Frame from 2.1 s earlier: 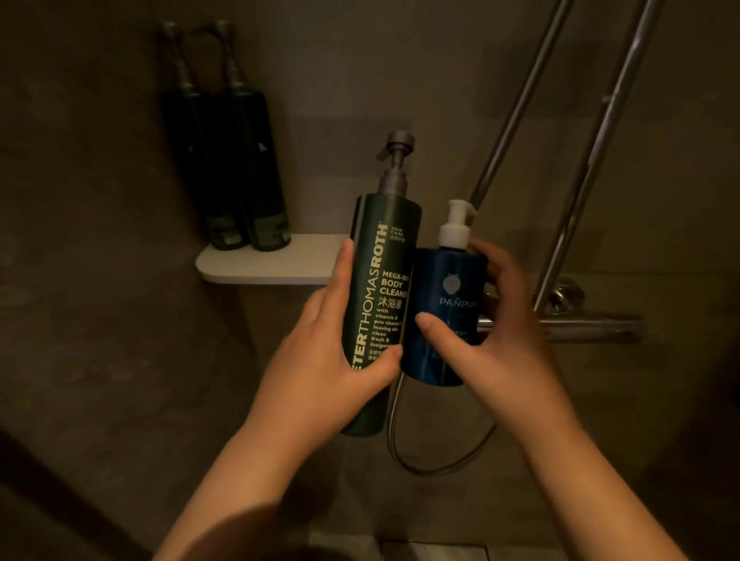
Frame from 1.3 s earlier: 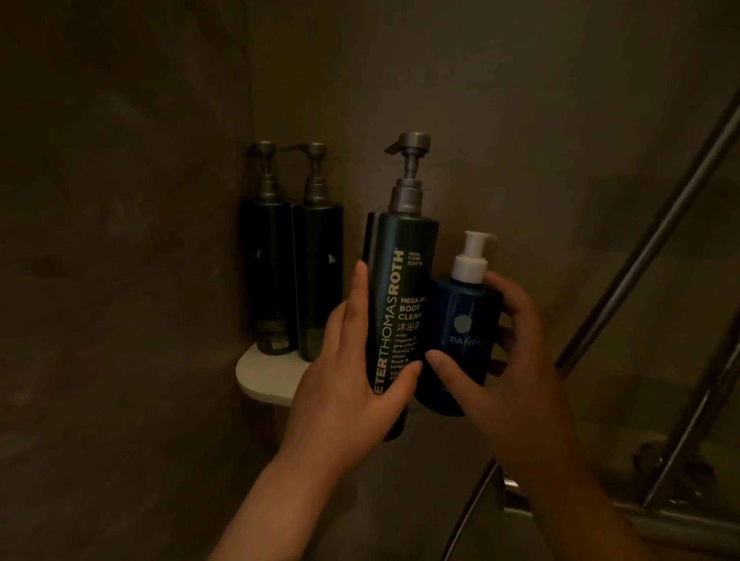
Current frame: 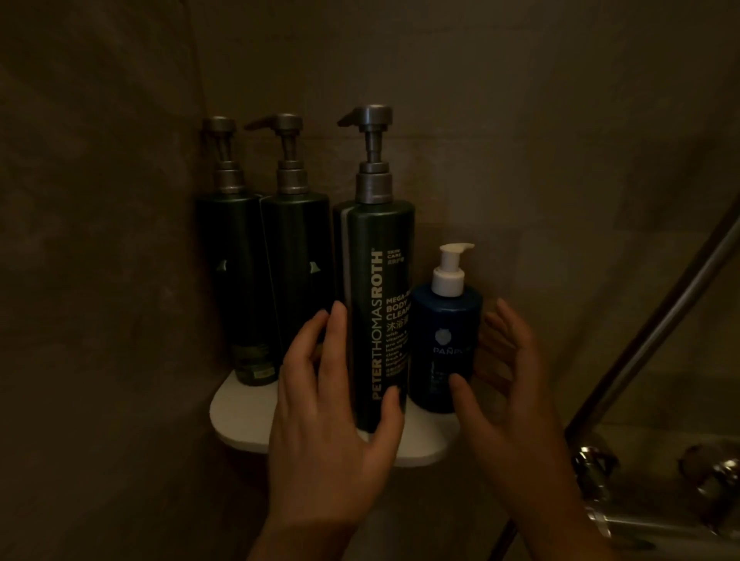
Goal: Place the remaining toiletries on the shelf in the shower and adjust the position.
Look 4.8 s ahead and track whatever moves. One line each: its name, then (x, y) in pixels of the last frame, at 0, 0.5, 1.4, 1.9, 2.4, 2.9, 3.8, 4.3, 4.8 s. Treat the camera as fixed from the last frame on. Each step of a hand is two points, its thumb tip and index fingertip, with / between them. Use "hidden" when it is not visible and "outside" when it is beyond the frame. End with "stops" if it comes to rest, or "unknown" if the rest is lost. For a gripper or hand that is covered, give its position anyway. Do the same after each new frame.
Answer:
dark green body cleanser pump bottle: (377, 289) (375, 284) (371, 276) stops
left hand: (405, 386)/(341, 292) (388, 401)/(349, 313) (384, 386)/(351, 301) (447, 366)/(417, 293) (447, 364)/(418, 291) (450, 362)/(420, 288) (449, 360)/(422, 286) (447, 364)/(420, 286) (402, 346)/(365, 287)
right hand: (446, 380)/(497, 300) (439, 382)/(469, 316) (432, 374)/(464, 314) (490, 238)/(472, 213) (455, 240)/(432, 232) (480, 244)/(437, 237) (460, 254)/(442, 234) (452, 320)/(445, 280) (477, 222)/(464, 187)

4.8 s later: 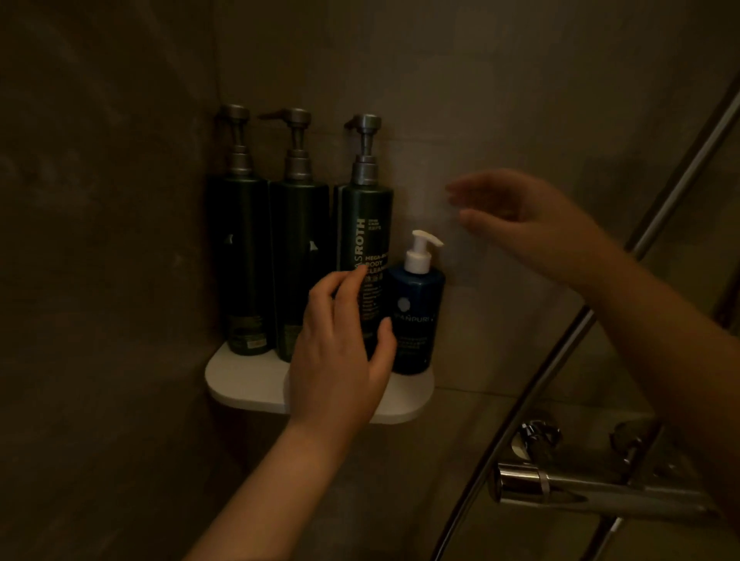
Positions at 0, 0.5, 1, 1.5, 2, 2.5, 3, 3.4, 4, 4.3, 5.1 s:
left hand: (386, 317)/(358, 265) (373, 293)/(339, 236) (370, 294)/(330, 238) (370, 294)/(331, 241) (370, 298)/(333, 245) (373, 298)/(335, 242) (372, 300)/(336, 242) (373, 298)/(335, 242) (375, 297)/(331, 236) (335, 297)/(298, 241) (315, 301)/(267, 246)
right hand: (455, 215)/(446, 186) (350, 106)/(355, 112) (348, 117)/(357, 123) (357, 117)/(350, 115) (358, 116)/(340, 114) (370, 124)/(345, 116) (382, 132)/(354, 116) (380, 135)/(355, 116) (377, 86)/(351, 71) (304, 73)/(304, 84) (289, 109)/(265, 104)

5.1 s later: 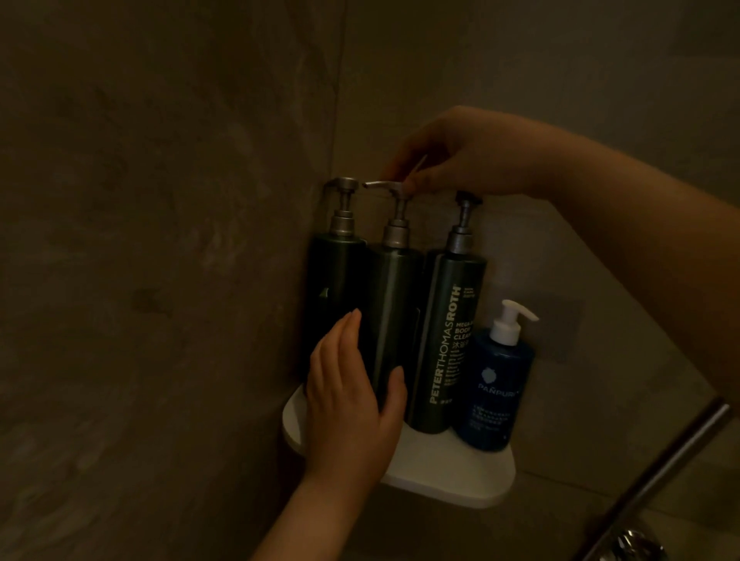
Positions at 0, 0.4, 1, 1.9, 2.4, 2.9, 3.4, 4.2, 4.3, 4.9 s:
left hand: (401, 364)/(361, 305) (405, 372)/(356, 308) (410, 372)/(355, 311) (415, 374)/(363, 317) (410, 371)/(348, 327) (403, 374)/(354, 320) (404, 373)/(355, 323) (395, 385)/(364, 326) (396, 383)/(365, 322) (388, 381)/(354, 325)
right hand: (400, 187)/(380, 182) (408, 194)/(386, 183) (414, 190)/(387, 182) (422, 197)/(394, 170) (415, 196)/(386, 172) (417, 194)/(388, 170) (421, 195)/(396, 175) (417, 191)/(391, 181) (415, 190)/(389, 182) (403, 151)/(381, 154)

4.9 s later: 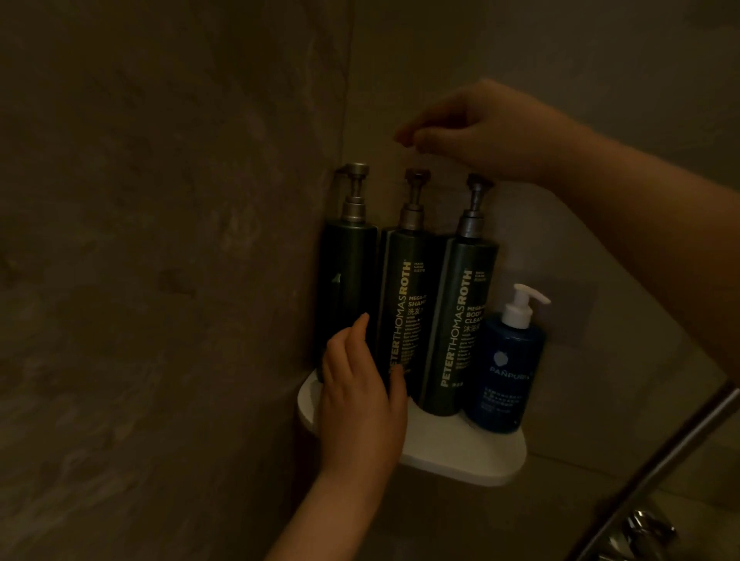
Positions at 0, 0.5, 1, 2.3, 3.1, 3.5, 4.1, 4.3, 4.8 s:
dark green conditioner pump bottle: (346, 287) (348, 288) (347, 289) (339, 299) (344, 300) stops
left hand: (400, 364)/(367, 309) (369, 367)/(332, 316) (369, 364)/(324, 313) (375, 367)/(316, 307) (370, 365)/(309, 321) (364, 366)/(309, 312) (373, 360)/(308, 319) (365, 363)/(311, 318) (368, 368)/(311, 330)
right hand: (414, 135)/(393, 139) (338, 153)/(352, 158) (341, 165)/(345, 161) (358, 172)/(334, 168) (361, 167)/(332, 155) (365, 167)/(336, 157) stops

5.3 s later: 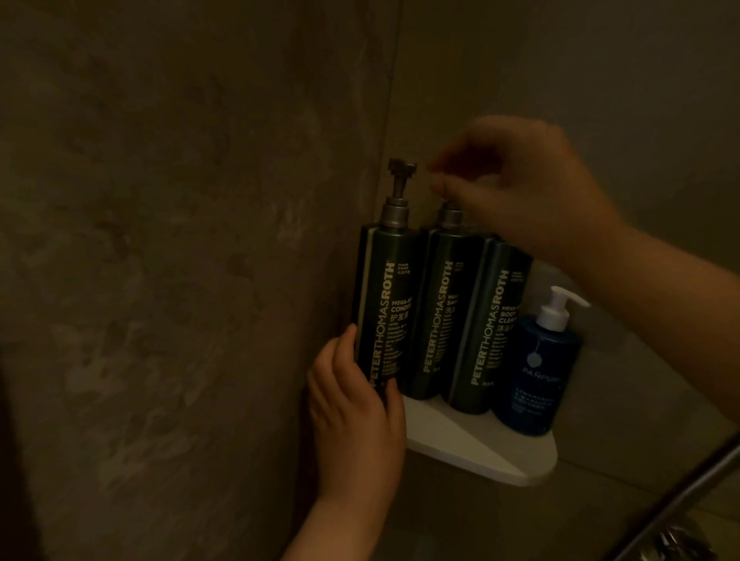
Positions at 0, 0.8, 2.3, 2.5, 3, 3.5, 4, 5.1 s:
dark green conditioner pump bottle: (386, 295) (376, 289) (379, 282) stops
left hand: (391, 384)/(348, 327) (378, 376)/(349, 328) (434, 383)/(420, 328) (431, 385)/(417, 323) (434, 370)/(404, 309) (437, 369)/(404, 306) (411, 378)/(399, 310) (484, 390)/(460, 312)
right hand: (435, 178)/(428, 164) (399, 248)/(392, 221) (462, 259)/(461, 229) (456, 258)/(453, 225) (449, 250)/(436, 216) (448, 248)/(435, 215) (458, 254)/(440, 217) (506, 274)/(510, 238)

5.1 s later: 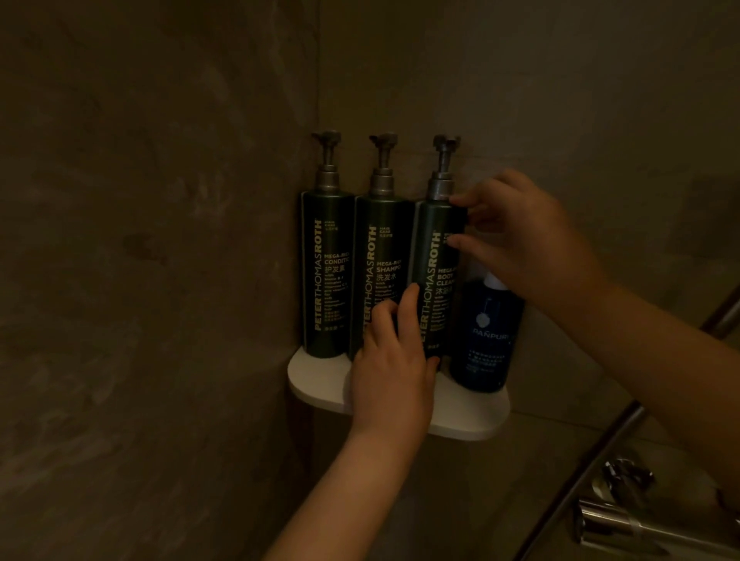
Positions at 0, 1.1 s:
left hand: (438, 355)/(409, 281) (461, 394)/(444, 363)
right hand: (449, 239)/(451, 202) (479, 349)/(501, 309)

